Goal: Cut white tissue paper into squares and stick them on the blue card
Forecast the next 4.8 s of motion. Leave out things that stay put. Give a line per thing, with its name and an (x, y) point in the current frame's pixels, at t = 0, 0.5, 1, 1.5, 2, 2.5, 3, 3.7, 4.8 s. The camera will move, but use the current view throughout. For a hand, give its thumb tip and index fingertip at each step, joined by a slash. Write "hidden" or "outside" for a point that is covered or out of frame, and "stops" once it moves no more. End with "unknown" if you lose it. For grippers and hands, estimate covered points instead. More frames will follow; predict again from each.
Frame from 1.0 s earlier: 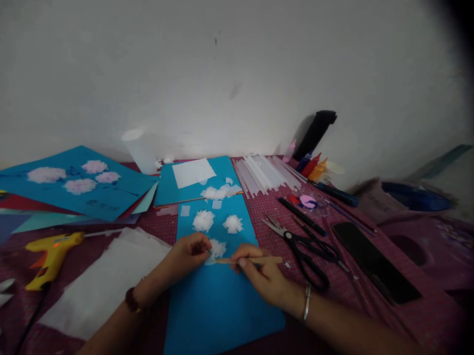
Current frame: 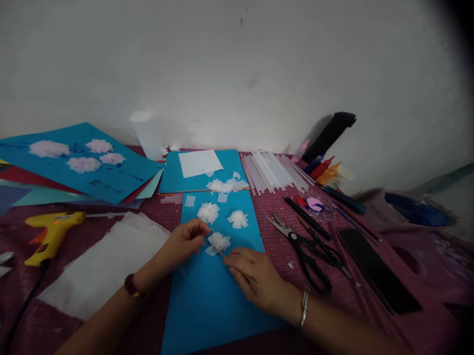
wooden craft stick: (238, 270) (236, 285) (251, 253) (247, 250) (246, 247) (249, 239) (248, 240) (245, 257) (254, 239)
small white tissue square: (190, 200) (190, 200) (190, 200) (190, 200) (191, 201) (191, 199) (211, 248) (214, 251) hidden
left hand: (203, 239)/(208, 236) (203, 238)/(207, 236) (211, 257)/(209, 246) (212, 241)/(211, 245) (190, 200)/(191, 195) (193, 200)/(185, 202) (209, 247)/(210, 248) (213, 249)/(212, 242) (220, 195)/(212, 200)
right hand: (232, 270)/(222, 269) (228, 280)/(219, 274) (238, 252)/(230, 254) (238, 251)/(229, 253) (237, 246)/(228, 249) (241, 239)/(234, 243) (242, 239)/(235, 241) (236, 255)/(227, 256) (250, 231)/(243, 241)

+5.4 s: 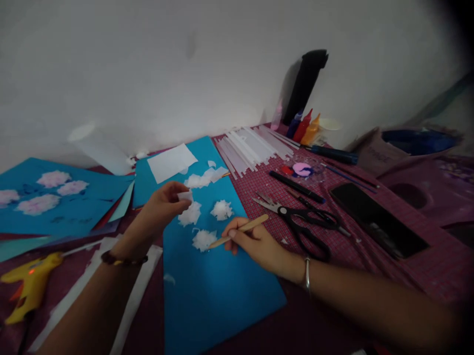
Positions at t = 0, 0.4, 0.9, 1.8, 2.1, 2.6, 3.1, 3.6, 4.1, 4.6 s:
wooden craft stick: (238, 232) (230, 247) (232, 240) (230, 255) (229, 254) (225, 285) (232, 239) (230, 241) (239, 229) (238, 229)
small white tissue square: (184, 196) (168, 239) (182, 255) (200, 253) (202, 253) hidden hidden hidden hidden hidden
left hand: (193, 202)/(189, 195) (177, 243)/(169, 245) (182, 257)/(188, 256) (198, 257)/(202, 233) (200, 262)/(202, 232) (197, 267)/(201, 234) (191, 185)/(193, 187) (212, 164)/(215, 158) (165, 209)/(161, 213) (204, 170)/(205, 158)
right hand: (226, 233)/(226, 238) (220, 250)/(214, 256) (221, 243)/(216, 246) (219, 256)/(210, 261) (217, 256)/(210, 260) (219, 284)/(211, 280) (221, 236)/(222, 246) (218, 244)/(220, 246) (226, 230)/(229, 236) (229, 225)/(231, 230)

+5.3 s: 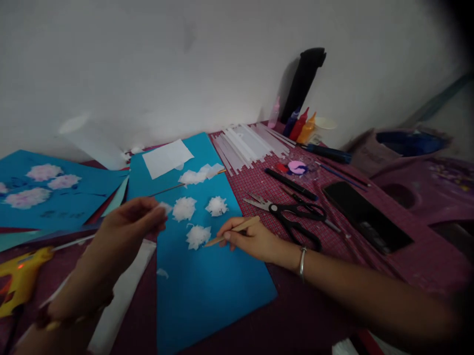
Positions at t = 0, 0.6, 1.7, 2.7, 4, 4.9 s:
wooden craft stick: (233, 232) (225, 226) (224, 238) (226, 230) (230, 237) (228, 238)
small white tissue square: (164, 209) (184, 258) (187, 267) (196, 248) hidden hidden
left hand: (170, 208)/(163, 212) (179, 257)/(179, 261) (181, 264)/(185, 267) (191, 242)/(192, 244) (171, 204)/(171, 204) (218, 165)/(214, 165)

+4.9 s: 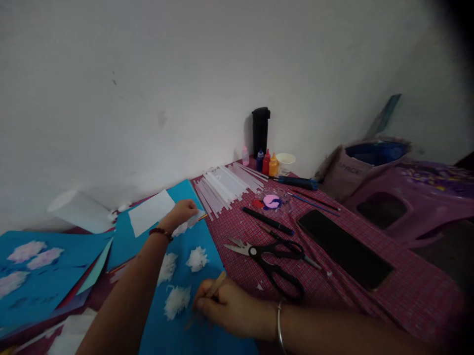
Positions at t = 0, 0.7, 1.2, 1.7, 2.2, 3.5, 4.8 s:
wooden craft stick: (207, 299) (212, 289) (197, 298) (193, 312) (209, 294) (213, 303) (215, 290)
small white tissue square: hidden (184, 209) (155, 347) outside (154, 334) (174, 314) hidden
left hand: (200, 210)/(197, 210) (190, 210)/(187, 212) (159, 346)/(155, 290) (163, 349)/outside (158, 322)/(156, 328) (163, 301)/(168, 287) (180, 232)/(189, 226)
right hand: (199, 306)/(195, 313) (202, 295)/(203, 302) (189, 308)/(191, 310) (188, 329)/(180, 324) (197, 299)/(198, 316) (195, 312)/(190, 315) (202, 283)/(204, 300)

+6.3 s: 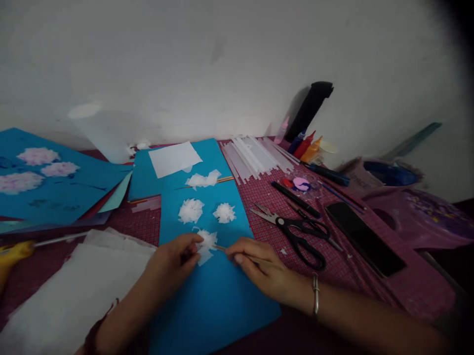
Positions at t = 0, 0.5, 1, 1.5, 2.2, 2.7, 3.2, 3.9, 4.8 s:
wooden craft stick: (247, 256) (243, 269) (237, 283) (255, 248) (249, 249) (248, 249) (248, 250) (253, 252) (249, 249)
small white tissue square: hidden hidden hidden hidden hidden hidden hidden (179, 212) (204, 256)
left hand: (198, 253)/(202, 242) (201, 248)/(201, 239) (190, 239)/(195, 232) (189, 229)/(188, 227) (217, 174)/(217, 171) (206, 165)/(202, 168) (213, 183)/(215, 181) (185, 206)/(177, 207) (197, 251)/(200, 247)
right hand: (238, 256)/(228, 260) (231, 270)/(220, 268) (226, 286)/(216, 276) (244, 242)/(237, 251) (238, 249)/(233, 258) (237, 251)/(231, 259) (237, 252)/(229, 259) (241, 252)/(229, 256) (239, 247)/(228, 251)

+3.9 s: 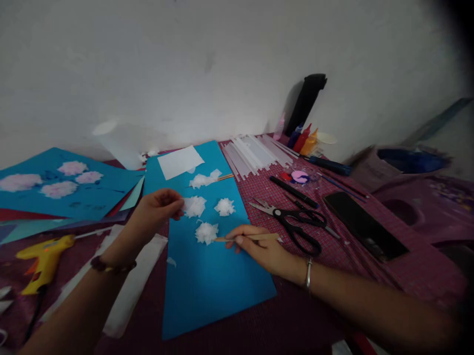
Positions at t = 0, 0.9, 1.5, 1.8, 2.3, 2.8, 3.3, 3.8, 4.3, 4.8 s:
wooden craft stick: (247, 238) (244, 236) (231, 256) (232, 268) (242, 238) (244, 238) (240, 252) (227, 261) (234, 237) (240, 239)
small white tissue square: (183, 206) (208, 245) hidden hidden hidden hidden hidden hidden hidden hidden
small white tissue square: hidden hidden hidden hidden hidden (193, 179) (179, 210) (181, 244) (188, 254) (207, 245)
left hand: (188, 200)/(182, 203) (202, 241)/(205, 237) (192, 230)/(196, 228) (192, 231)/(196, 228) (189, 195)/(189, 198) (196, 176)/(192, 180) (179, 207)/(174, 210) (187, 233)/(181, 235) (191, 253)/(189, 250) (204, 241)/(203, 240)
right hand: (236, 238)/(227, 242) (235, 234)/(226, 238) (225, 259)/(214, 257) (224, 270)/(213, 259) (234, 235)/(228, 245) (234, 234)/(228, 247) (230, 253)/(220, 257) (223, 268)/(211, 264) (226, 239)/(218, 240) (232, 240)/(222, 244)

